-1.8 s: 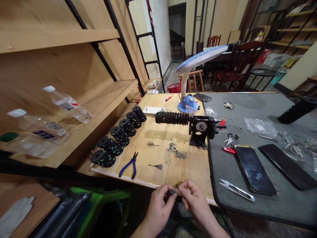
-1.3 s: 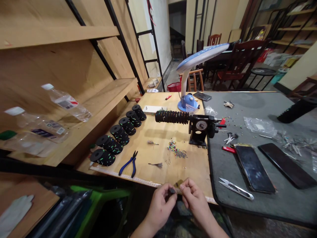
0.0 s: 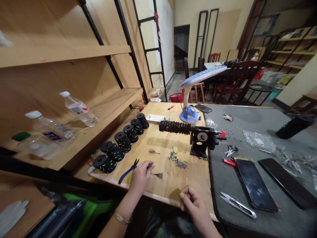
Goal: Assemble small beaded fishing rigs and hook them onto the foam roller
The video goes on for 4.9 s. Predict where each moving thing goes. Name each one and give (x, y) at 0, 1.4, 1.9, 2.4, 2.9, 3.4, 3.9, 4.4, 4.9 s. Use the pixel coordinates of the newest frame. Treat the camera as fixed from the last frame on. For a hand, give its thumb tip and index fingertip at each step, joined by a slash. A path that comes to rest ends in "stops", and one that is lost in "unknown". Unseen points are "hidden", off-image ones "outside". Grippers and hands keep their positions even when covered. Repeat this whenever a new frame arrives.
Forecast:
fanned bundle of wire pins with gray tips: (158, 175) (158, 175) (158, 175) (165, 182) (171, 195) (172, 198) (169, 197) stops
left hand: (152, 166)/(154, 165) (173, 191)/(174, 196) (161, 186)/(164, 189) (166, 184)/(163, 188) (175, 197)/(170, 203) (175, 199)/(171, 206) (176, 197)/(173, 202) (174, 197)/(172, 200) (173, 197)/(171, 200)
right hand: (181, 191)/(182, 198) (174, 197)/(172, 188) (174, 199)/(176, 208) (178, 192)/(179, 200) (177, 195)/(177, 202) (176, 194)/(176, 201) (177, 195)/(179, 203) (174, 198)/(176, 207) (171, 198)/(175, 207)

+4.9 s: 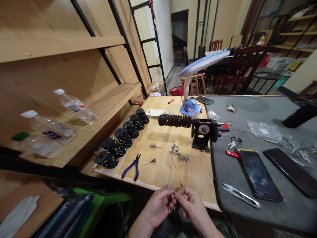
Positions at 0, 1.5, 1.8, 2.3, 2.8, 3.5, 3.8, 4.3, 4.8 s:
fanned bundle of wire pins with gray tips: (170, 189) (171, 190) (167, 190) (152, 187) (147, 182) (145, 158) (147, 154) stops
silver thread snips: (242, 196) (242, 196) (242, 196) (242, 196) (242, 196) (242, 196) (242, 196) (242, 196) (234, 193)
thin beaded fishing rig: hidden (180, 190) (176, 191) (171, 169) (171, 161) (170, 165) (167, 168) (169, 166) (171, 164)
left hand: (175, 190)/(173, 193) (179, 191)/(175, 198) (179, 192)/(176, 195) (163, 192)/(159, 193) (155, 189)/(153, 189) (149, 160)/(149, 163) (144, 156)/(148, 151) (188, 185)/(183, 189) (186, 188)/(181, 195)
right hand: (174, 191)/(177, 199) (181, 184)/(183, 191) (177, 188)/(179, 193) (170, 189)/(172, 195) (174, 168)/(169, 170) (168, 181)/(170, 185) (176, 180)/(176, 183) (190, 178)/(189, 182) (241, 199)/(233, 194)

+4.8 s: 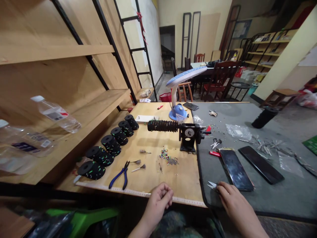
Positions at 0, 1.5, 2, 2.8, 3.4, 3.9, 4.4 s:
silver thread snips: (216, 188) (186, 195) (211, 182) stops
left hand: (174, 189)/(170, 196) (177, 195)/(174, 203) (176, 195)/(175, 204) (136, 189)/(138, 193) (134, 208)/(138, 203) (137, 208)/(140, 191) (137, 205)/(142, 192)
right hand: (222, 192)/(216, 189) (183, 198)/(186, 207) (208, 183)/(212, 186) (152, 194)/(152, 200) (145, 192)/(145, 197) (145, 192)/(146, 196) (157, 190)/(160, 195)

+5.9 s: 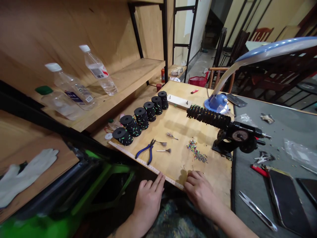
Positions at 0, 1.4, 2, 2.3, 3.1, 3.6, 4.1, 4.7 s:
thin beaded fishing rig: (192, 166) (172, 180) (171, 177) (171, 177) (171, 171) (171, 172) (171, 173) (176, 173)
left hand: (160, 186)/(165, 176) (172, 179)/(170, 184) (166, 175)/(164, 180) (166, 173)/(164, 179) (166, 171)/(165, 177) (166, 171)/(164, 177) (167, 173)/(166, 178) (180, 177)/(176, 177)
right hand: (183, 187)/(186, 193) (176, 178)/(177, 182) (182, 173)/(177, 177) (182, 173)/(178, 177) (180, 172)/(176, 171) (179, 170)/(178, 175) (180, 171)/(178, 174) (180, 174)/(177, 174)

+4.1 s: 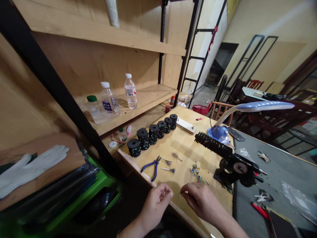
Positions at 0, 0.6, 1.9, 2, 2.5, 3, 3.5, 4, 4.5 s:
thin beaded fishing rig: (177, 193) (182, 193) (187, 183) (187, 184) (184, 184) (185, 182) (187, 180) stops
left hand: (174, 191)/(171, 198) (186, 197)/(182, 197) (185, 185)/(185, 186) (187, 183)/(184, 190) (184, 183)/(182, 190) (184, 178)/(183, 184) stops
right hand: (185, 192)/(182, 195) (185, 194)/(183, 194) (194, 183)/(192, 188) (193, 183)/(192, 189) (190, 183)/(188, 188) (193, 181)/(191, 186) (196, 179)/(192, 182) (195, 179)/(194, 184) (195, 179)/(191, 181)

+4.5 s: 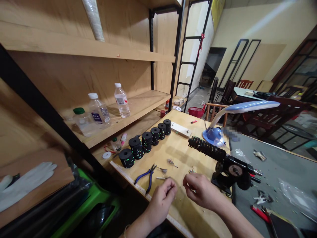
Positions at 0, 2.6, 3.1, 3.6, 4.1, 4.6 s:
thin beaded fishing rig: (180, 188) hidden (181, 167) stops
right hand: (189, 187)/(185, 190) (255, 202)/(246, 195) unknown

